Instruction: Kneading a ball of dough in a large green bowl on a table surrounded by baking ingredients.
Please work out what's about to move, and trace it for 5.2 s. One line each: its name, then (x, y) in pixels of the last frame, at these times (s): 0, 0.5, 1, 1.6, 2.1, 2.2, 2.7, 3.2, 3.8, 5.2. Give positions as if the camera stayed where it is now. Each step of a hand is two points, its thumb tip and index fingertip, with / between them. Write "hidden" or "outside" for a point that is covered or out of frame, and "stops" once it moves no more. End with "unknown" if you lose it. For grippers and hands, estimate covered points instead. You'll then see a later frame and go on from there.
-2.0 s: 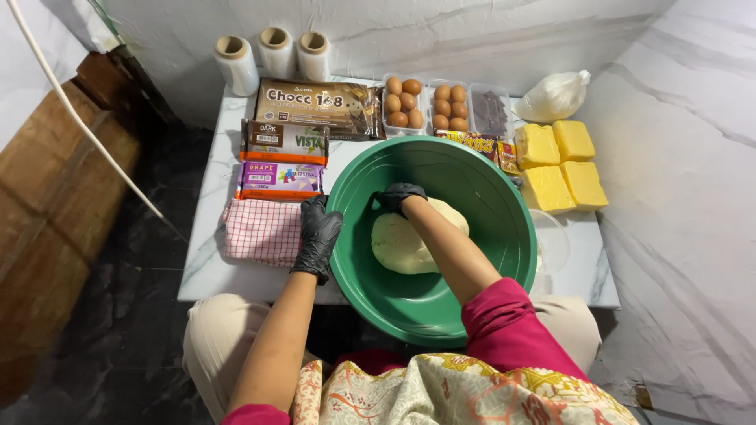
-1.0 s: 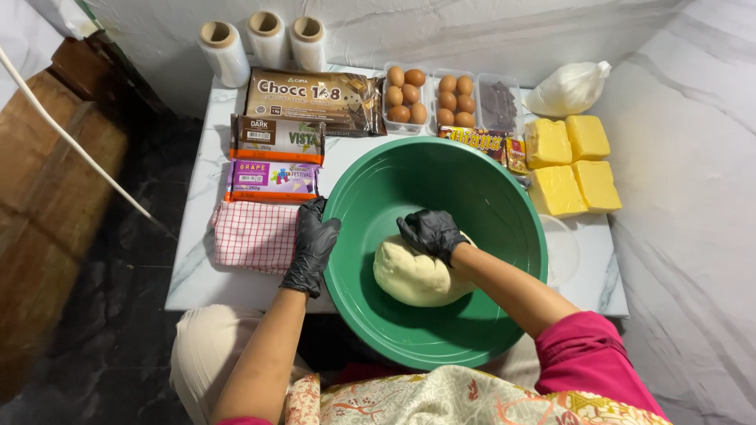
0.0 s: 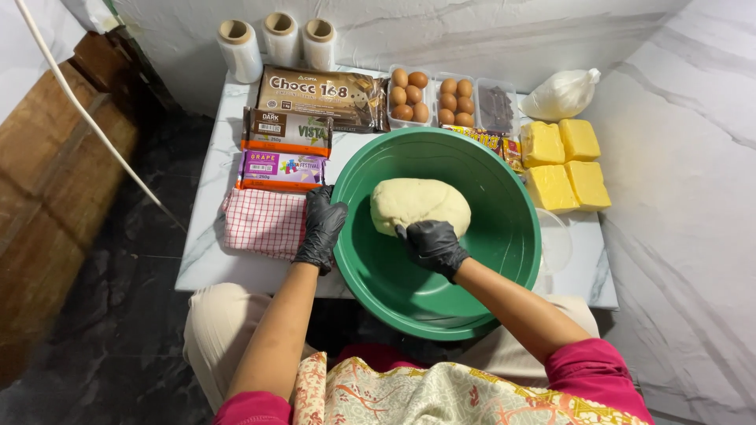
ball of pale dough: (421, 208) (417, 205) (418, 224) (420, 221) (432, 245) (433, 246) (421, 227) (420, 238) stops
right hand: (403, 242)/(417, 244) (384, 200)/(403, 223) (389, 255)/(406, 259) (362, 206)/(371, 201) (383, 265)/(382, 232) (389, 271)/(383, 238) (370, 195)/(385, 202) (403, 185)/(410, 182) (441, 197)/(456, 204) (446, 205)/(458, 206)

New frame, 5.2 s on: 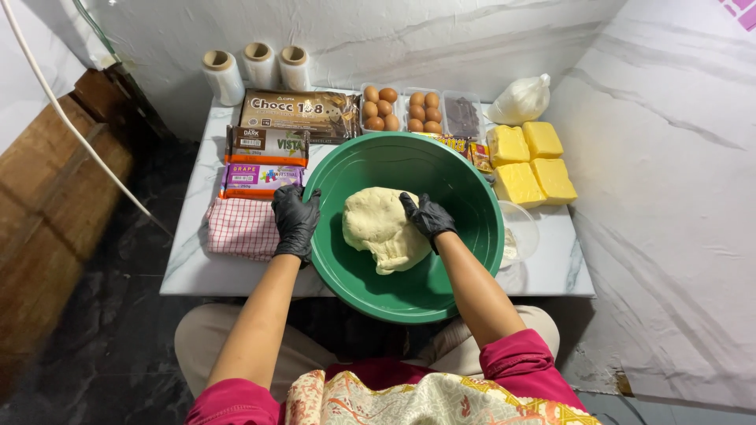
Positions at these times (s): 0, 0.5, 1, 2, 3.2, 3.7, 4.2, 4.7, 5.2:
ball of pale dough: (386, 228) (378, 214) (369, 221) (373, 192) (374, 186) (405, 196) (384, 187) (378, 211) (367, 202)
left hand: (316, 194)/(303, 193) (316, 200)/(308, 178) (308, 216)/(296, 196) (384, 213)/(369, 196) (325, 169)/(323, 156) (325, 172)/(324, 158) (320, 171)/(323, 157) (327, 164)/(320, 159) (325, 164)/(319, 166)
right hand: (406, 197)/(422, 201) (417, 188)/(418, 200) (409, 209)/(403, 207) (379, 210)/(397, 189) (379, 217)/(387, 219) (395, 270)/(391, 239) (355, 226)/(367, 218) (391, 169)/(394, 178) (391, 183)/(401, 205)

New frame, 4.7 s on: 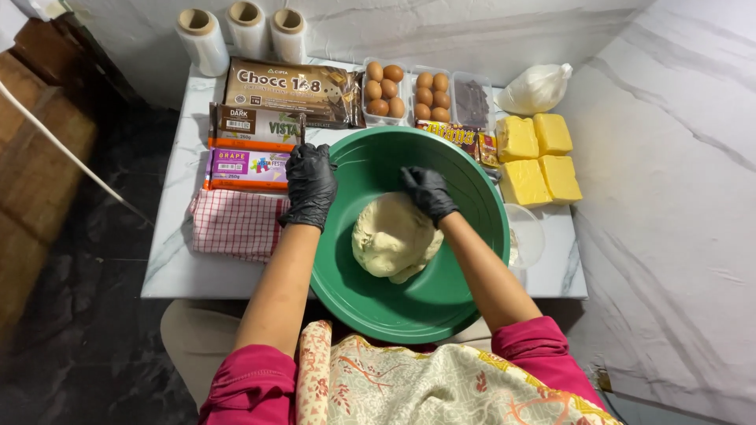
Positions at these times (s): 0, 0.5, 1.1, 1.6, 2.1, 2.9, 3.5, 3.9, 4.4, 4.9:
ball of pale dough: (396, 237) (397, 250) (396, 247) (381, 213) (402, 256) (402, 256) (402, 256) (402, 256) (396, 241) (415, 221)
left hand: (330, 161)/(322, 154) (328, 163)/(321, 165) (330, 165)/(324, 164) (326, 164)/(322, 154) (391, 213)/(392, 204) (452, 276)/(450, 269) (446, 266)/(442, 248) (377, 197)/(377, 180) (325, 177)/(313, 161) (324, 177)/(314, 165)
right hand: (399, 169)/(401, 177) (404, 195)/(413, 217) (375, 278)/(364, 247) (362, 198)/(368, 197) (431, 147)/(404, 142) (406, 178)/(419, 149) (386, 186)/(389, 170) (415, 171)/(414, 202) (336, 261)/(338, 255) (390, 209)/(386, 198)

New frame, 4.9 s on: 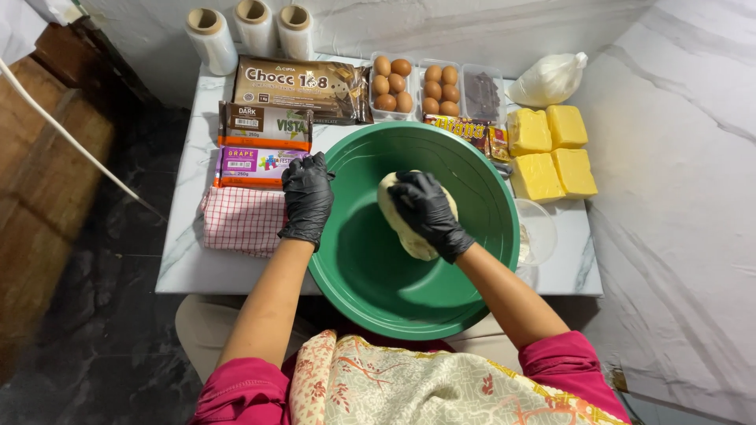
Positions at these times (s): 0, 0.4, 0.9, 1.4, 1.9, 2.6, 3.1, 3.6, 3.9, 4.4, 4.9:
ball of pale dough: (416, 215) (441, 202) (408, 227) (392, 236) (428, 218) (405, 219) (405, 208) (400, 228) (405, 225) (405, 240) (405, 222)
right hand: (395, 203)/(391, 192) (466, 167)/(466, 165) (414, 201)/(415, 199) (336, 244)/(331, 225) (408, 210)/(412, 162) (410, 189)/(415, 172) (422, 172)/(430, 169) (412, 170)/(412, 171) (390, 162)/(405, 174) (399, 256)/(400, 226) (372, 200)/(380, 193)

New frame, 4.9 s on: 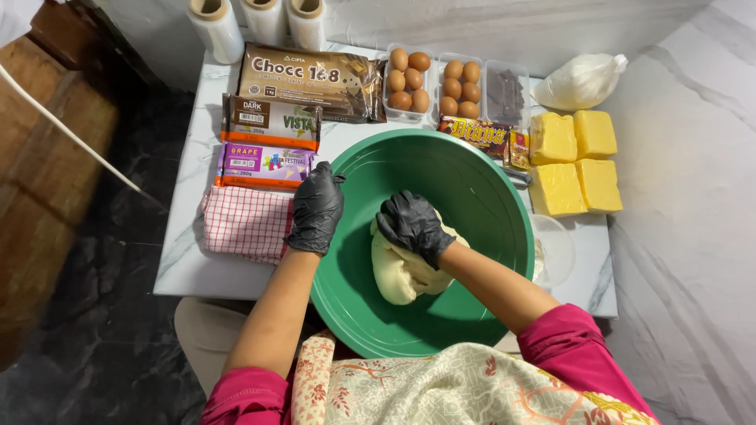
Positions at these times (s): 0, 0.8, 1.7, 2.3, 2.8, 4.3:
ball of pale dough: (413, 259) (414, 249) (403, 240) (407, 246) (425, 287) (415, 247)
right hand: (379, 215)/(389, 207) (423, 211)/(430, 226) (366, 206)/(384, 214) (360, 207)/(369, 205) (435, 292)/(433, 284) (428, 292)/(440, 288)

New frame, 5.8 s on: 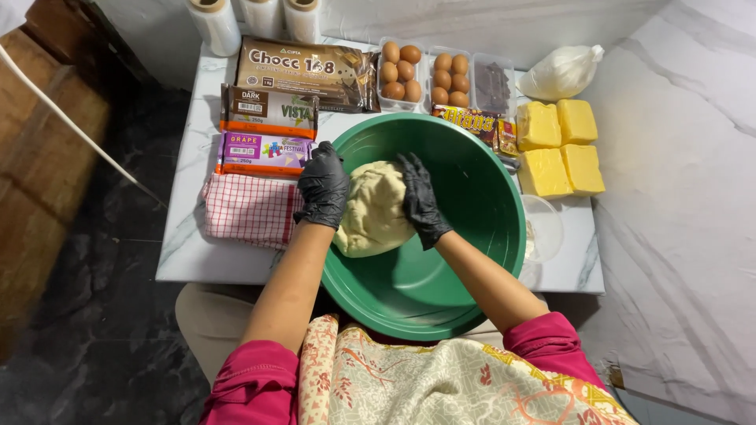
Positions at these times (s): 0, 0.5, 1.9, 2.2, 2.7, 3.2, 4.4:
ball of pale dough: (373, 209) (376, 207) (400, 246) (401, 272) (397, 247) (394, 229) (397, 208)
right hand: (408, 182)/(396, 157) (376, 199)/(383, 182) (378, 170)/(392, 201) (365, 246)/(367, 218) (386, 227)/(389, 208) (384, 187)/(383, 177) (452, 175)/(445, 169)

